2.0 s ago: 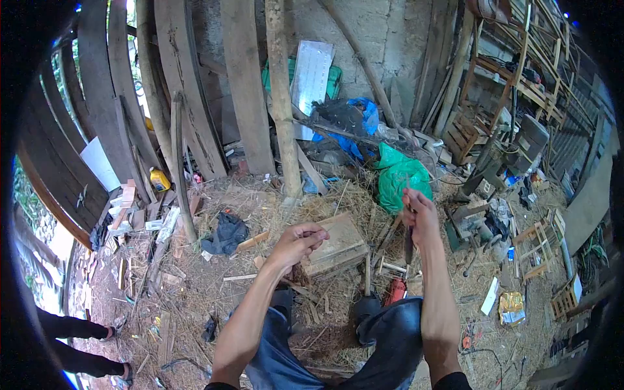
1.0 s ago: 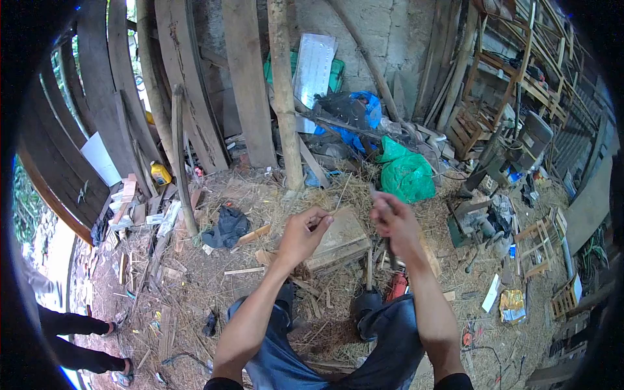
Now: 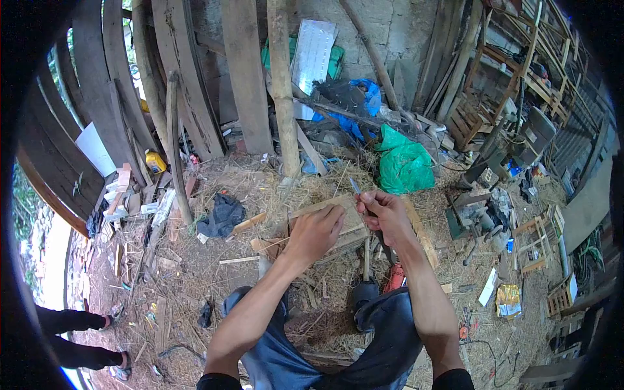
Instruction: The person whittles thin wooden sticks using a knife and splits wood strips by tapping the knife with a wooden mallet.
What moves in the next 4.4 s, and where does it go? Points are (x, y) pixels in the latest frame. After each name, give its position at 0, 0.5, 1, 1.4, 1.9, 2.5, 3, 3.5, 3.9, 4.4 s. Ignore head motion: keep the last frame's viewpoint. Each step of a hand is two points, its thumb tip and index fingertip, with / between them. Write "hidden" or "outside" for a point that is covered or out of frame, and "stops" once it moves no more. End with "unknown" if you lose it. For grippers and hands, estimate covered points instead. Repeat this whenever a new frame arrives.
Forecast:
dark-handled knife: (371, 218) (369, 217) (368, 220) (390, 219) (398, 215) (405, 209) (402, 208) (402, 211) (372, 218) (357, 224)
thin wooden stick: (322, 218) (330, 201) (330, 209) (321, 202) (330, 212) (321, 209) (321, 209) (326, 214) (339, 210) (337, 208)
left hand: (341, 219)/(339, 214) (328, 211)/(327, 209) (337, 219)/(336, 215) (321, 213)/(320, 207) (335, 220)/(334, 216) (323, 215)/(319, 215) (321, 217)/(317, 216) (332, 219)/(330, 217) (335, 217)/(334, 214) (336, 213)/(332, 210)
right hand: (364, 195)/(358, 201) (364, 191)/(362, 179) (359, 197)/(353, 201) (388, 189)/(380, 186) (396, 181)/(391, 186) (405, 179)/(398, 179) (406, 178)/(398, 178) (407, 174)/(398, 175) (364, 194)/(355, 193) (354, 202)/(345, 200)

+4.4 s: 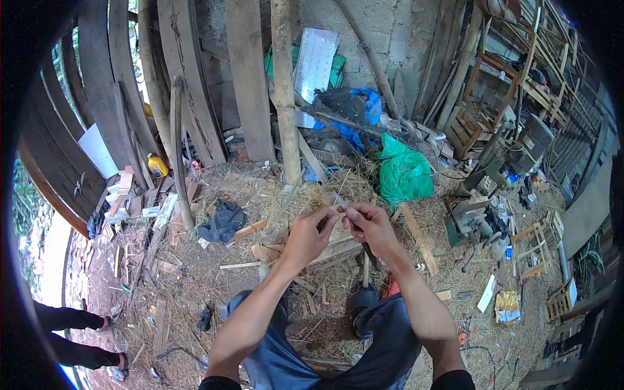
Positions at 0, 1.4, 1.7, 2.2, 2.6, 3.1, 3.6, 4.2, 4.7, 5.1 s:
dark-handled knife: (357, 230) (357, 234) (393, 228) (344, 219) (368, 220) (396, 222) (362, 219) (385, 222) (428, 210) (366, 222)
thin wooden stick: (337, 214) (338, 215) (325, 217) (314, 208) (271, 200) (291, 208) (336, 213) (335, 219) (308, 214) (334, 209)
left hand: (337, 219)/(333, 216) (332, 226)/(337, 217) (317, 230)/(322, 218) (309, 196)/(309, 194) (271, 186)/(273, 185) (286, 201)/(288, 202) (337, 221)/(334, 221) (333, 225)/(329, 222) (308, 220)/(304, 218) (327, 220)/(325, 217)
right hand: (354, 209)/(345, 207) (350, 210)/(346, 216) (392, 193)/(387, 194) (327, 223)/(328, 218) (354, 227)/(355, 225) (398, 189)/(393, 196) (356, 202)/(348, 205) (377, 197)/(370, 202) (435, 185)/(429, 185) (362, 197)/(353, 199)

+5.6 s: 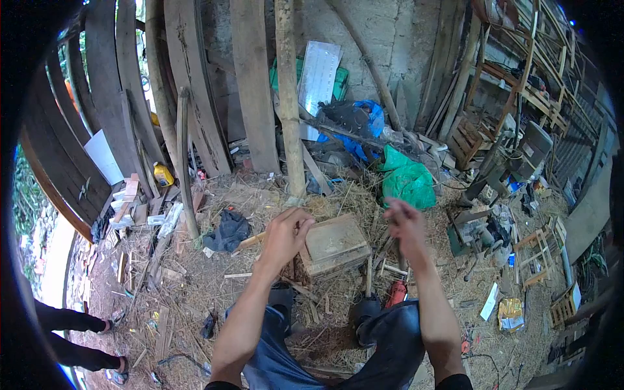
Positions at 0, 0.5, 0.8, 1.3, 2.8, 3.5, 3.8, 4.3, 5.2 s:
dark-handled knife: (398, 234) (352, 231) (359, 236) (360, 240) (372, 229) (417, 221) (358, 235) (380, 232) (352, 230)
thin wooden stick: (310, 221) (335, 230) (338, 229) (339, 233) (331, 241) (316, 242) (332, 231) (331, 239) (326, 224)
left hand: (310, 222)/(307, 219) (335, 232)/(333, 227) (332, 236)/(333, 230) (335, 240)/(337, 240) (330, 244)/(329, 244) (319, 248)/(320, 249) (328, 239)/(329, 242) (328, 244)/(330, 247) (322, 217)/(323, 215)
right hand: (395, 205)/(390, 199) (346, 223)/(339, 223) (353, 221)/(346, 224) (352, 224)/(345, 227) (370, 207)/(365, 212) (423, 191)/(415, 190) (355, 219)/(347, 218) (370, 207)/(363, 212) (336, 230)/(336, 229)

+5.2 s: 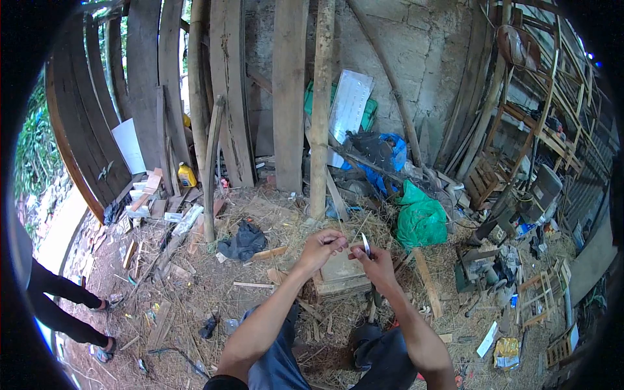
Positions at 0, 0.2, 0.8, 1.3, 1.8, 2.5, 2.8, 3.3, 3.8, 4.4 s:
dark-handled knife: (369, 253) (364, 256) (349, 267) (352, 256) (380, 259) (383, 260) (380, 261) (392, 260) (401, 251) (389, 258)
thin wooden stick: (346, 246) (346, 247) (270, 221) (328, 239) (357, 249) (360, 251) (361, 248) (357, 253) (353, 253) (351, 253)
left hand: (343, 239)/(344, 238) (345, 240)/(347, 239) (269, 212)/(272, 210) (329, 229)/(330, 227) (354, 252)/(354, 252) (354, 260)/(355, 255) (357, 256)/(356, 253) (353, 259)/(353, 255) (351, 258)/(350, 256) (350, 257)/(348, 256)
right hand: (355, 252)/(354, 252) (351, 257)/(352, 256) (338, 275)/(341, 272) (351, 252)/(346, 254) (377, 240)/(370, 237) (379, 241)/(374, 243) (374, 242)/(369, 245) (384, 238)/(378, 241) (402, 229)/(396, 232) (388, 235)/(380, 235)

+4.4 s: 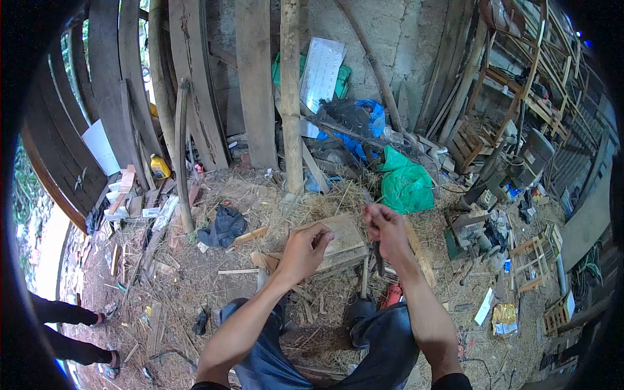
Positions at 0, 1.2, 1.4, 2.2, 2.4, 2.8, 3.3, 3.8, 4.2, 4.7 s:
dark-handled knife: (375, 234) (383, 239) (378, 236) (366, 241) (374, 239) (368, 244) (383, 239) (407, 225) (358, 240) (358, 241)
left hand: (330, 237)/(328, 236) (330, 237)/(327, 236) (328, 237)/(325, 236) (333, 234)/(330, 233) (335, 236)/(331, 235) (328, 236)/(328, 238) (329, 237)/(328, 237) (318, 235)/(317, 236) (330, 234)/(330, 237) (334, 236)/(334, 242)
right hand: (372, 208)/(363, 208) (379, 208)/(372, 212) (377, 209)/(371, 212) (360, 214)/(352, 220) (366, 212)/(358, 217) (361, 216)/(352, 222) (376, 211)/(367, 215) (409, 199)/(402, 201) (349, 219)/(342, 222) (352, 219)/(343, 225)

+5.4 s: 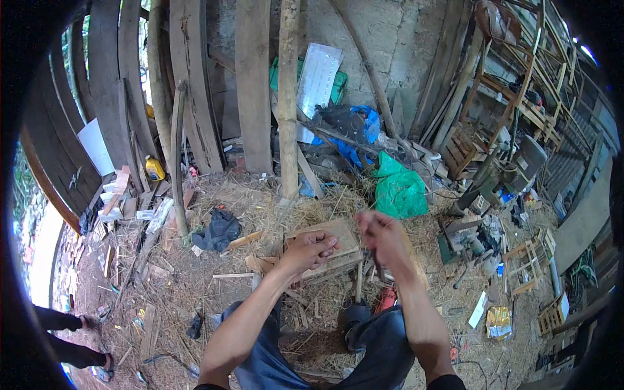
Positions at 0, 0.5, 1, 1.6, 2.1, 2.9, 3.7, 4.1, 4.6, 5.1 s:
dark-handled knife: (373, 244) (355, 249) (377, 245) (359, 243) (375, 243) (346, 237) (335, 246) (320, 248) (299, 239) (261, 248)
thin wooden stick: (336, 244) (335, 242) (332, 246) (327, 228) (327, 240) (311, 230) (280, 233) (297, 234) (245, 216) (242, 250)
left hand: (335, 239)/(336, 247) (332, 241)/(333, 251) (330, 244)/(329, 253) (321, 235)/(319, 234) (326, 242)/(326, 242) (305, 236)/(304, 230) (276, 230)/(274, 226) (295, 228)/(297, 228) (248, 214)/(251, 216) (238, 248)/(240, 248)
right hand: (363, 216)/(354, 219) (349, 235)/(345, 241) (373, 219)/(365, 222) (354, 222)/(345, 217) (369, 214)/(360, 217) (346, 240)/(347, 235) (318, 246)/(321, 245) (303, 248)/(305, 249) (293, 247)/(303, 241) (261, 243)/(262, 242)

